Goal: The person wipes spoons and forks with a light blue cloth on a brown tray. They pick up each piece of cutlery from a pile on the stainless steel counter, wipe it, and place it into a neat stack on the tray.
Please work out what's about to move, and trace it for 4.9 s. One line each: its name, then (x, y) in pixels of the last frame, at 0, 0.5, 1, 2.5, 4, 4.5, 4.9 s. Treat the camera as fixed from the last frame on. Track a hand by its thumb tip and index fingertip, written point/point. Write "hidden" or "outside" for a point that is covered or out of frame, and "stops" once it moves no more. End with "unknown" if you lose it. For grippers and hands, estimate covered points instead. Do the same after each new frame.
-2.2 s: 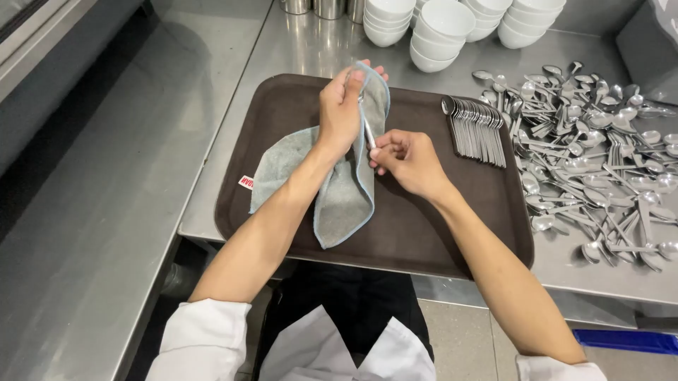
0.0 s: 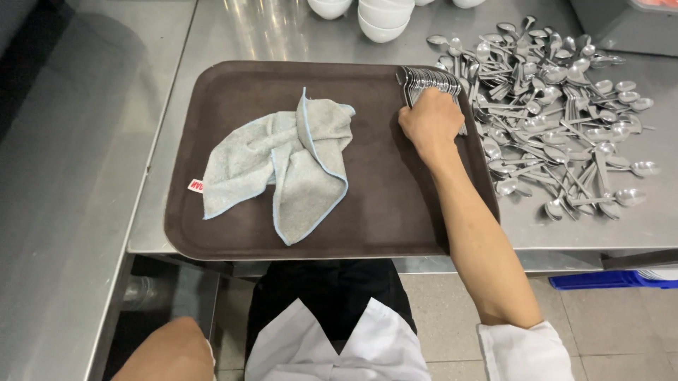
light blue cloth: (288, 164) (288, 164) (288, 164) (301, 157) (303, 172) (304, 171) (304, 165)
steel spoon: hidden hidden hidden (378, 89) (382, 74) (384, 77) (371, 80)
right hand: (413, 110)/(423, 112) (411, 109)/(418, 115) (496, 115)/(502, 103) (407, 64)/(417, 52) (403, 60)/(404, 58) (408, 58)/(409, 57) (392, 66)/(396, 70)

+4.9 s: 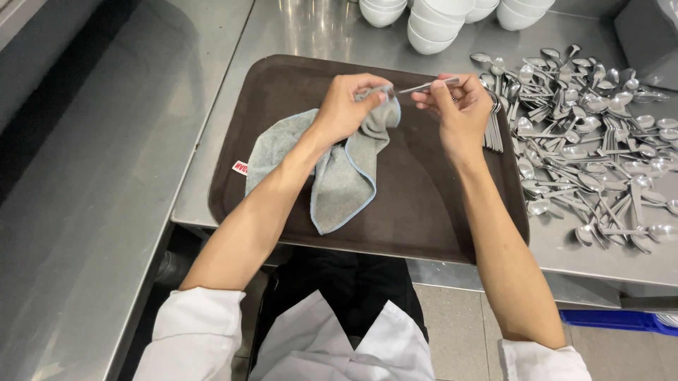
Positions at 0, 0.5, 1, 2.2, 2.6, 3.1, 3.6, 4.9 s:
steel spoon: (413, 90) (409, 111) (419, 99) (375, 83) (386, 69) (366, 107) (403, 100) (447, 103)
left hand: (387, 94)/(393, 88) (409, 122)/(412, 120) (396, 110)/(398, 104) (386, 81)/(383, 82) (398, 93)/(394, 89) (369, 65)/(365, 62) (376, 115)/(379, 103) (368, 77)/(351, 96)
right hand: (436, 79)/(439, 83) (425, 89)/(424, 99) (443, 85)/(440, 93) (375, 124)/(374, 124) (384, 113)/(384, 117) (367, 142)/(367, 143) (433, 92)/(432, 89) (450, 118)/(449, 120)

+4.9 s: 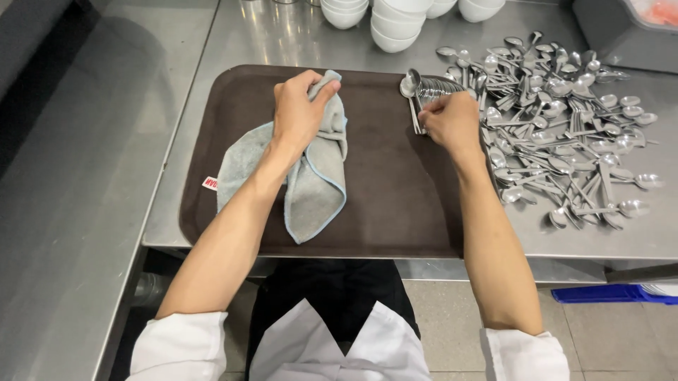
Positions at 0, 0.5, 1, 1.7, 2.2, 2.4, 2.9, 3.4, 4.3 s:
light blue cloth: (307, 169) (304, 170) (298, 168) (293, 162) (310, 171) stops
steel spoon: hidden hidden hidden (481, 57) (393, 92) (401, 90) (390, 93) (383, 93) (337, 105)
left hand: (335, 81)/(320, 101) (343, 94)/(336, 98) (344, 96)/(333, 108) (327, 78)/(333, 90) (369, 97)/(369, 97) (361, 82)/(364, 80) (370, 109)/(369, 107) (367, 104)/(365, 108) (314, 64)/(332, 68)
right hand: (423, 115)/(422, 116) (434, 114)/(433, 110) (505, 121)/(515, 120) (477, 62)/(477, 47) (407, 84)/(407, 66) (418, 80)/(420, 63) (403, 82)/(404, 71) (397, 84)/(397, 75) (352, 124)/(349, 125)

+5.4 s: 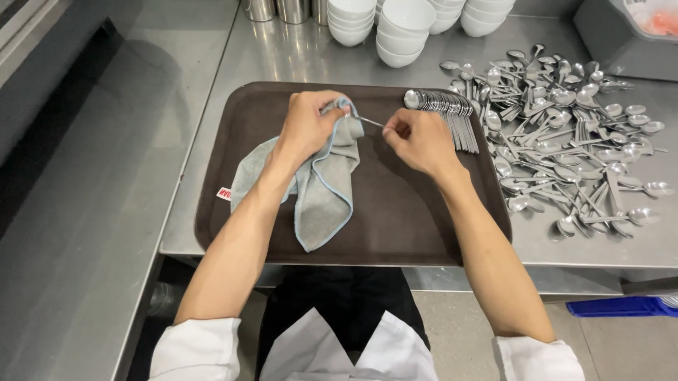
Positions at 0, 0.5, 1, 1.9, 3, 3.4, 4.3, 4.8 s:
light blue cloth: (312, 178) (312, 175) (293, 171) (293, 171) (293, 171) (293, 171) (293, 171) (308, 177)
steel spoon: (413, 106) (413, 106) (418, 111) (427, 111) hidden hidden hidden hidden
steel spoon: (366, 120) (355, 133) (420, 114) (427, 115) (430, 115) (430, 115) hidden hidden
left hand: (348, 109)/(353, 102) (349, 101)/(339, 102) (407, 104)/(404, 108) (422, 115)/(423, 109) (423, 117)/(425, 111) (426, 116)/(422, 110) (382, 106)/(355, 90) (335, 114)/(333, 114)
right hand: (387, 132)/(388, 133) (370, 147)/(367, 146) (423, 133)/(424, 127) (425, 137)/(428, 129) (430, 135)/(430, 132) (430, 134)/(431, 131) (495, 136)/(495, 127) (407, 106)/(406, 106)

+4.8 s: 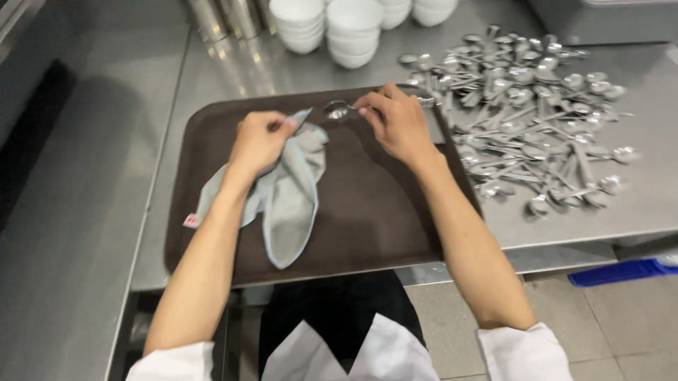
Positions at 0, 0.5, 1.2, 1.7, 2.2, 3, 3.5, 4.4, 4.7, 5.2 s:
steel spoon: (353, 108) (341, 130) (336, 120) (331, 120) (333, 126) (335, 124) (334, 125) (335, 130) (344, 119) (345, 124)
left hand: (295, 125)/(293, 125) (321, 139)/(314, 129) (313, 122)/(332, 119) (322, 124)/(323, 116) (325, 131)/(327, 131) (328, 130)/(325, 119) (323, 126)/(325, 127) (324, 133)/(328, 129) (332, 143)/(336, 137) (342, 141)/(344, 137)
right hand: (363, 108)/(362, 108) (340, 133)/(341, 123) (336, 120)/(344, 122) (337, 118)/(345, 117) (335, 124)/(344, 123) (341, 121)/(348, 122) (342, 122)/(349, 123) (346, 127)/(349, 125) (362, 99)/(363, 90) (358, 103)/(359, 95)

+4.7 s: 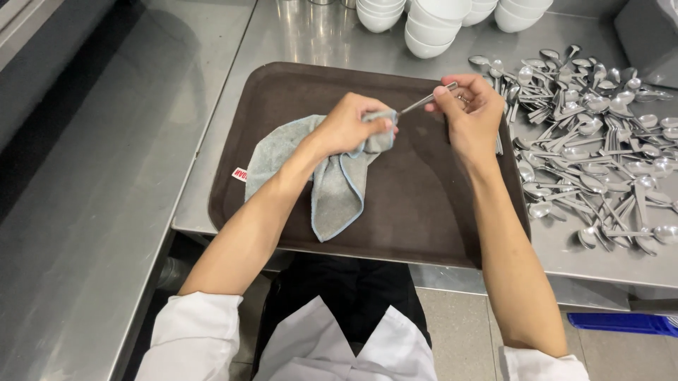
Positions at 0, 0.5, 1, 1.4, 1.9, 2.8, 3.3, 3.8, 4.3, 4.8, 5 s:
steel spoon: (413, 106) (414, 111) (362, 111) (395, 75) (363, 111) (397, 87) (389, 78) (368, 111) (411, 103) (387, 93) (354, 118)
left hand: (395, 127)/(399, 122) (409, 127)/(410, 124) (337, 61)/(354, 63) (397, 96)/(398, 98) (371, 71)/(367, 71) (365, 74)/(367, 77) (393, 105)/(394, 102) (360, 75)/(354, 70) (384, 126)/(385, 114) (367, 67)/(364, 58) (331, 56)/(346, 56)
right hand: (438, 89)/(441, 80) (431, 93)/(433, 85) (376, 133)/(373, 144) (382, 119)/(379, 131) (356, 149)/(359, 162) (426, 95)/(421, 104) (383, 123)/(380, 136) (379, 139)/(379, 146) (447, 86)/(436, 85) (413, 107)/(407, 113) (367, 143)/(368, 155)

